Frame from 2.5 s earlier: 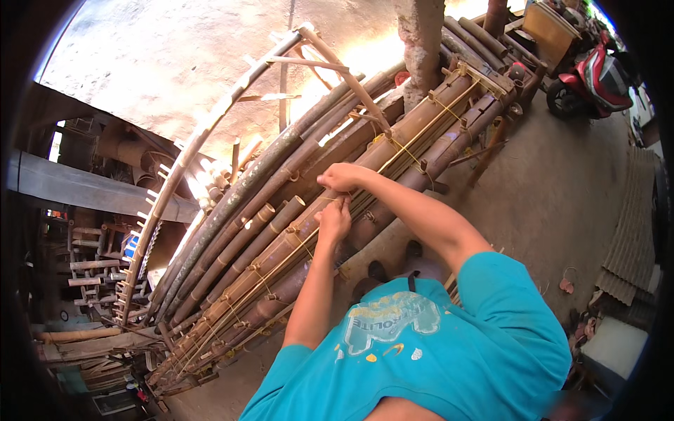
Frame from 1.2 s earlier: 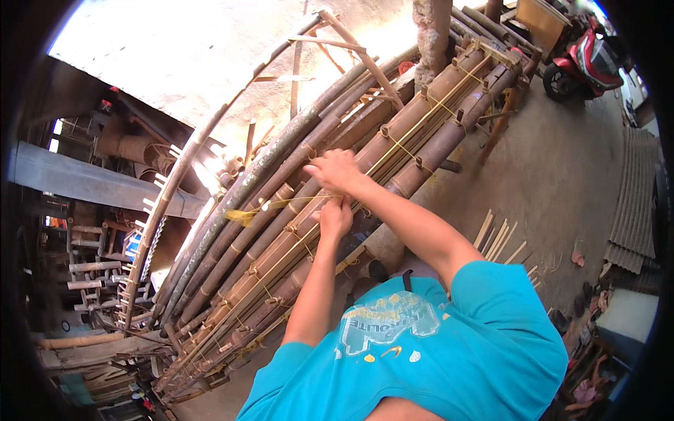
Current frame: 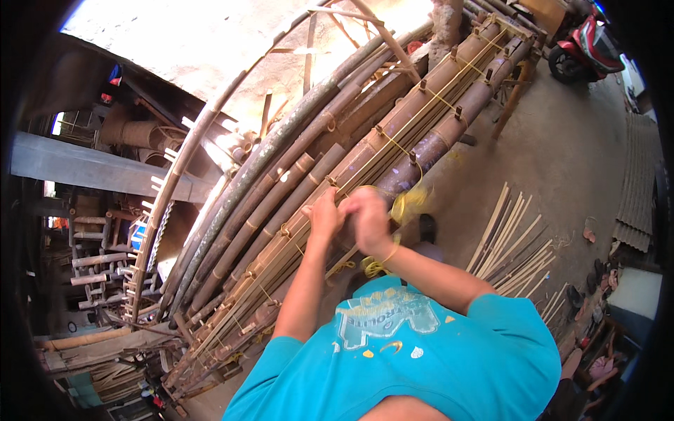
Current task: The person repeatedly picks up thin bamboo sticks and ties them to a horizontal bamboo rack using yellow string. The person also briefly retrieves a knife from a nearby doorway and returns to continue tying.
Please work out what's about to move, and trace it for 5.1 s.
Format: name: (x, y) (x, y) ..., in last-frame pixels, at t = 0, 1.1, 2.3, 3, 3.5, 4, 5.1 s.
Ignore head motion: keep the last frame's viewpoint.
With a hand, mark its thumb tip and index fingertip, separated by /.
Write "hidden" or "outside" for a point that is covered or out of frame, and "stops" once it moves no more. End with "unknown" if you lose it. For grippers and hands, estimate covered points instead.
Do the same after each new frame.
yellow string: (390, 210) (348, 202) (311, 165) (340, 188) (346, 196) stops
yellow string: (295, 244) (295, 244) (295, 244) (295, 244) (256, 266) (303, 255) (298, 250)
yellow string: hidden hidden (257, 290) (257, 290) (257, 290) (257, 290) (207, 308)
left hand: (342, 204)/(334, 197) (335, 193)/(338, 193) (341, 195)/(343, 198) (298, 166)/(296, 164) (301, 240)/(297, 234) (289, 238)/(294, 242) (262, 280)/(262, 272)
right hand: (360, 194)/(348, 202) (513, 170)/(489, 165) (332, 206)/(349, 211) (355, 255)/(353, 246) (246, 251)/(256, 258) (313, 298)/(325, 296) (219, 286)/(233, 278)

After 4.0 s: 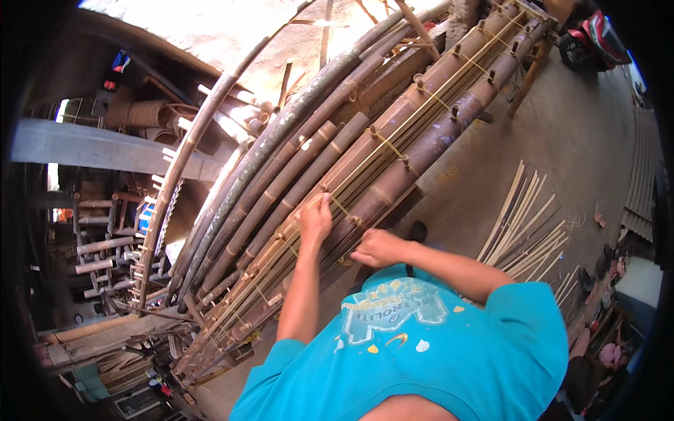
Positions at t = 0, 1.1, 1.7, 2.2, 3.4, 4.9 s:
yellow string: (289, 247) (230, 278) (292, 254) (335, 203) stops
yellow string: hidden (257, 293) (258, 294) (258, 295) (256, 298) (282, 263)
yellow string: hidden hidden hidden (220, 335) hidden (231, 316)
left hand: (325, 194)/(329, 200) (291, 245)/(290, 237) (268, 217)/(276, 216) (248, 253)/(248, 247) (243, 240)/(248, 239) (214, 274)/(220, 271)
right hand: (355, 257)/(366, 256) (244, 252)/(259, 243) (311, 291)/(326, 295) (290, 314)/(289, 314) (282, 329)/(294, 326) (250, 345)/(263, 344)

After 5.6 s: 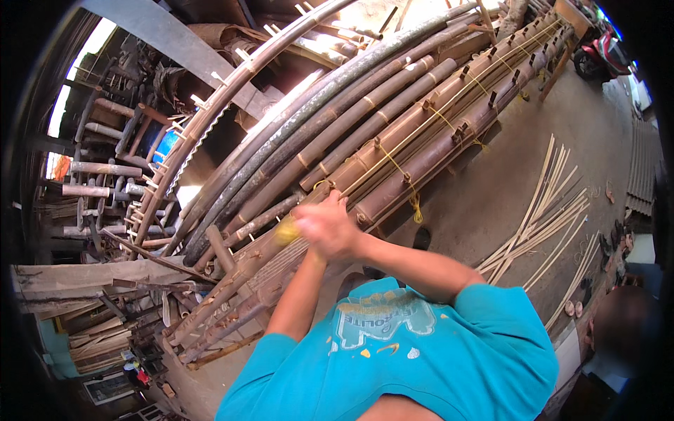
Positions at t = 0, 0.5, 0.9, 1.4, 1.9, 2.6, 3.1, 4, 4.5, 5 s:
long thin bamboo strip: hidden hidden hidden hidden hidden hidden hidden (519, 245) (531, 226) (608, 178)
yellow string: (293, 226) (307, 177) (348, 199) (341, 203) (341, 203) (341, 203) hidden hidden hidden hidden
yellow string: hidden hidden (310, 242) (310, 242) (299, 234) (305, 245) hidden hidden hidden hidden
left hand: (346, 205)/(339, 200) (335, 200)/(335, 199) (313, 156)/(318, 159) (289, 219)/(287, 217) (305, 226)/(307, 222) (282, 189)/(283, 191) (415, 165)/(407, 159) (495, 284)/(493, 274) (494, 282)/(491, 273) (514, 241)/(507, 235)
right hand: (309, 213)/(308, 220) (308, 177)/(320, 195) (350, 255)/(364, 255) (325, 272)/(320, 274) (267, 215)/(289, 207) (324, 280)/(329, 282) (458, 255)/(453, 256) (489, 264)/(487, 265) (499, 261)/(500, 264) (582, 209)/(581, 209)

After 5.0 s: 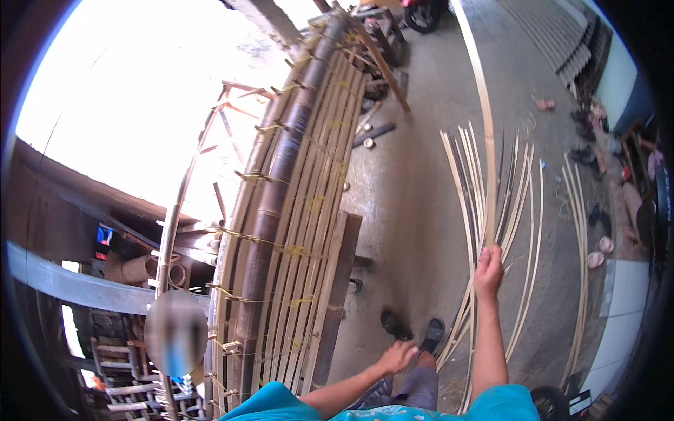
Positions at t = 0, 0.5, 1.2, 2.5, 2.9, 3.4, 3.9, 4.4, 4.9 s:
long thin bamboo strip: (491, 174) (279, 141) (279, 168) (273, 135) stops
yellow string: hidden hidden hidden (314, 47) (295, 49) (322, 39) (310, 41) (310, 35) (310, 35)
left hand: (415, 351)/(412, 342) (269, 333)/(281, 330) (217, 341)/(218, 348) (308, 54)/(308, 55) (316, 57)/(314, 59) (312, 49)/(314, 54) (293, 62)/(293, 67) (327, 36)/(322, 39) (321, 35)/(323, 39)
right hand: (485, 251)/(487, 248) (253, 194)/(253, 190) (312, 233)/(318, 239) (343, 50)/(345, 56) (299, 26)/(300, 31) (312, 38)/(323, 40) (330, 39)/(336, 40) (327, 12)/(325, 16) (317, 10)/(326, 15)

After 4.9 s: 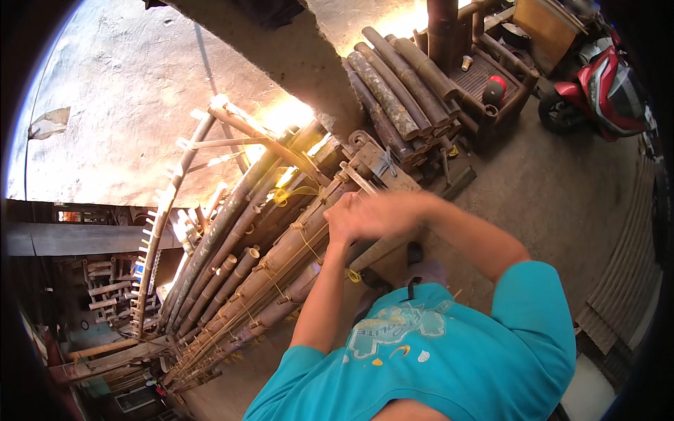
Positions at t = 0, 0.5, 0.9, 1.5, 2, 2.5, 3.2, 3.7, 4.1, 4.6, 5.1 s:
yellow string: (316, 193) (358, 205) (352, 188) (352, 188) (352, 188) (352, 188) (352, 188) hidden hidden hidden hidden
yellow string: (274, 282) (273, 282) (273, 281) (224, 271) (269, 285) stops
yellow string: hidden hidden hidden hidden hidden (225, 325) (225, 325) (225, 325) (217, 313) (215, 310) (223, 330)
left hand: (356, 196)/(357, 197) (325, 153)/(322, 156) (262, 261)/(263, 256) (271, 271)/(275, 269) (253, 232)/(257, 231) (255, 297)/(251, 288) (236, 293)/(243, 291) (216, 282)/(216, 276) (230, 312)/(227, 305) (228, 315)/(232, 312) (216, 304)/(223, 303)
right hand: (346, 229)/(363, 233) (384, 255)/(394, 257) (305, 307)/(301, 307) (238, 272)/(250, 277) (287, 323)/(297, 320) (257, 314)/(255, 319) (258, 340)/(269, 342) (252, 350)/(251, 346) (194, 323)/(196, 318) (207, 292)/(222, 286) (240, 351)/(250, 352)

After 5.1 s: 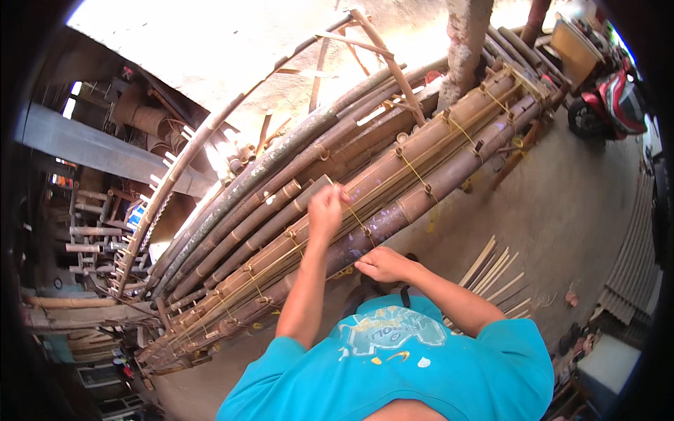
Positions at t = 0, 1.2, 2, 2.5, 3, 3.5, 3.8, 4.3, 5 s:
yellow string: (297, 244) (249, 203) (304, 247) stops
yellow string: (256, 284) (256, 284) (261, 285) (236, 296) (254, 279) stops
yellow string: hidden hidden hidden hidden hidden (237, 299) (232, 305) (192, 283) (230, 298)
left hand: (340, 184)/(348, 186) (296, 240)/(298, 238) (254, 259)/(254, 251) (260, 270)/(264, 267) (239, 236)/(248, 237) (222, 279)/(224, 275) (234, 295)/(232, 289) (230, 294)/(231, 287) (211, 261)/(217, 258)
right hand: (364, 266)/(375, 270) (265, 243)/(278, 251) (289, 306)/(283, 307) (233, 255)/(246, 255) (264, 321)/(276, 323) (257, 319)/(252, 323) (229, 318)/(224, 320) (202, 280)/(215, 277) (238, 340)/(249, 341)

